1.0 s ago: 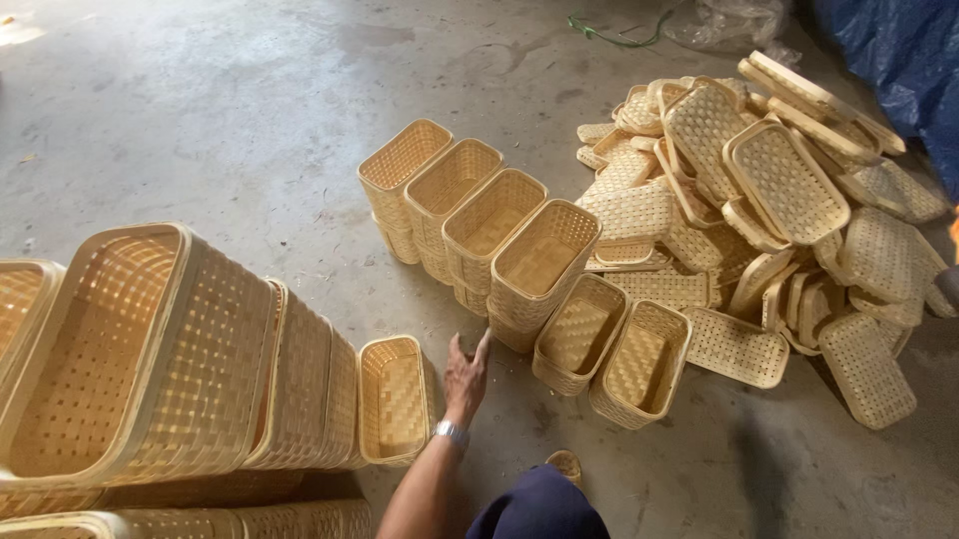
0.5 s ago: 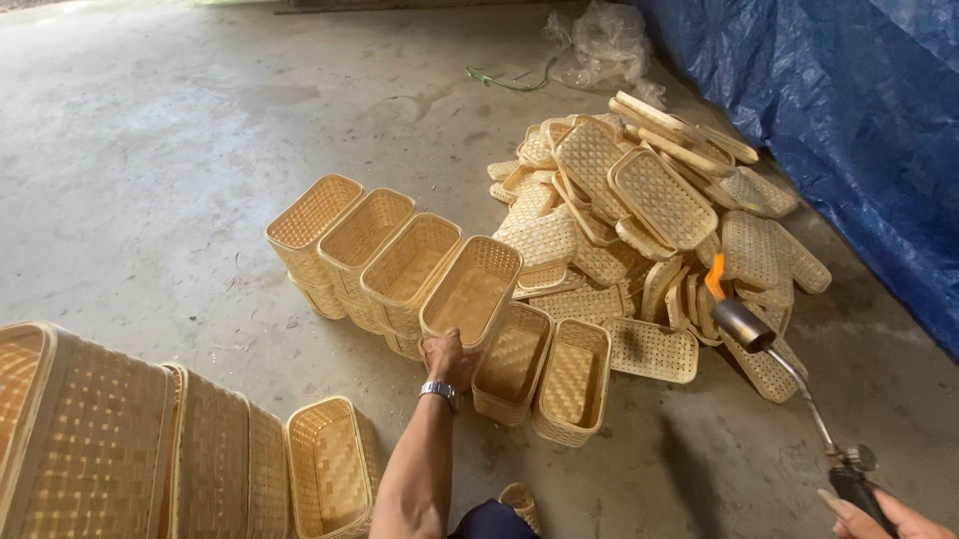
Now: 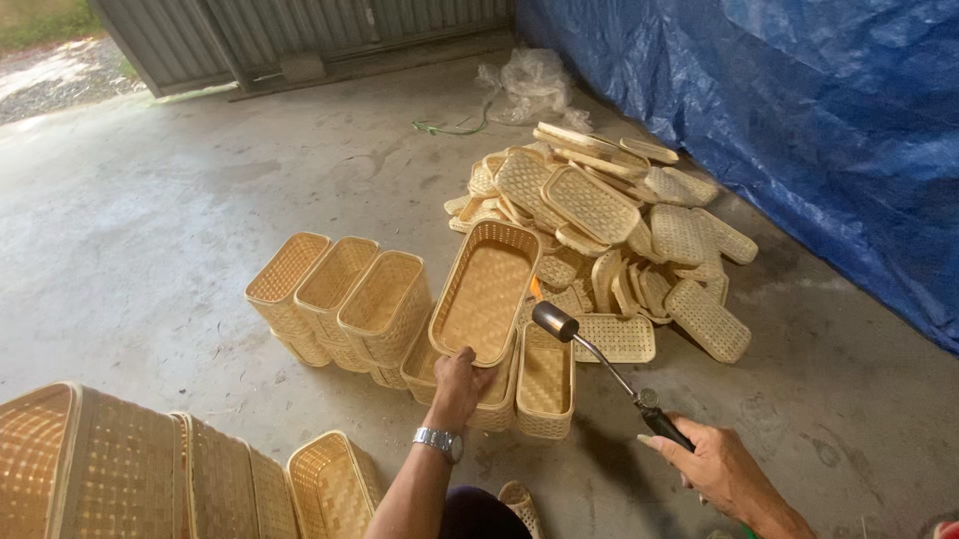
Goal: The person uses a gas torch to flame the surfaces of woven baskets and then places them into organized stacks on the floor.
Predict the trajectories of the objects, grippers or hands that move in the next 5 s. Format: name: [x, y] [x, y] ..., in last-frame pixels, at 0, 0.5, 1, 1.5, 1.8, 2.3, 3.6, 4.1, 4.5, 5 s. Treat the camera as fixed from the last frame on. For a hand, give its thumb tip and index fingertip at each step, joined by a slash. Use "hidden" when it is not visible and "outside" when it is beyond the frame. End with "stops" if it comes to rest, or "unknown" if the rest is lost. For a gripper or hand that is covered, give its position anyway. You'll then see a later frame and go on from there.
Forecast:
rectangular woven bamboo basket: [485, 293] [524, 325] [531, 341] [567, 368] [602, 386] [586, 385] [542, 388] [542, 415] [635, 507] [678, 495]
gas torch with green hose: [617, 377] [689, 410] [736, 425] [729, 421] [662, 418] [723, 428] [774, 469] [755, 466] [676, 392] [754, 388]
left hand: [475, 350]/[477, 354] [485, 388]/[500, 373] [495, 388]/[492, 389] [520, 405]/[522, 381] [545, 419]/[552, 403] [539, 413]/[539, 411] [476, 401]/[478, 398] [482, 362]/[476, 358] [600, 415]/[609, 390] [605, 504]/[544, 468]
right hand: [649, 443]/[657, 429] [725, 484]/[730, 488] [781, 508]/[771, 481] [764, 494]/[771, 504] [701, 484]/[727, 493] [751, 503]/[775, 525] outside outside [662, 498]/[705, 467] [730, 459]/[747, 463]

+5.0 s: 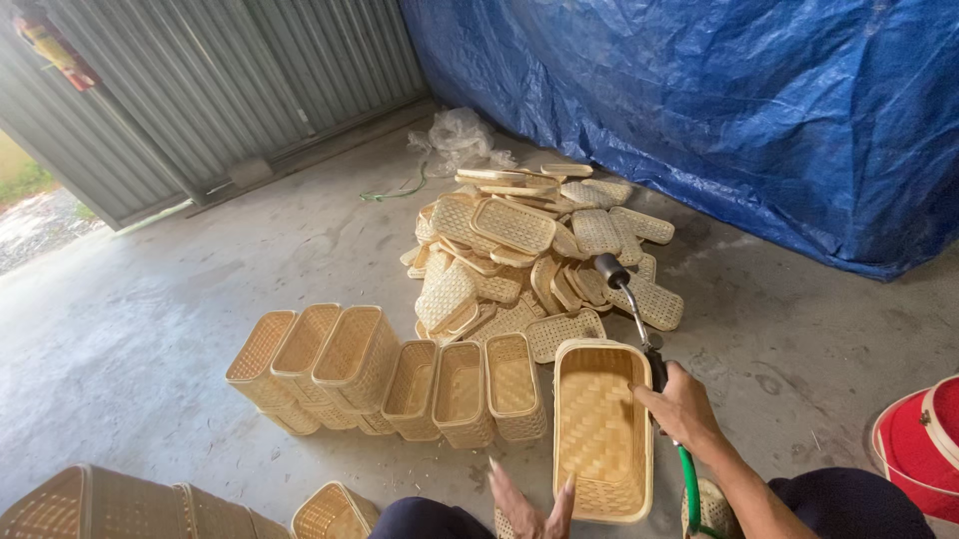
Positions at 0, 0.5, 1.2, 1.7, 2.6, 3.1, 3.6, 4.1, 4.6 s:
rectangular woven bamboo basket: [602, 431] [521, 415] [446, 361] [462, 365] [456, 364] [449, 376] [471, 376] [459, 373] [450, 376]
gas torch with green hose: [640, 328] [581, 330] [579, 391] [595, 379] [638, 392] [630, 377] [619, 371] [642, 382] [615, 370]
left hand: [548, 456]/[494, 441] [520, 469]/[522, 460] [438, 412]/[445, 408] [430, 403]/[436, 399] [416, 400]/[423, 403] [382, 372]/[388, 385] [414, 344]/[406, 348] [390, 356]/[385, 367] [381, 360]/[378, 371]
right hand: [634, 390]/[652, 391] [586, 382]/[606, 391] [620, 434]/[639, 449] [631, 426]/[647, 441] [674, 432]/[691, 452] [678, 414]/[698, 442] [658, 405]/[685, 426] [684, 415]/[716, 439] [660, 403]/[686, 425]

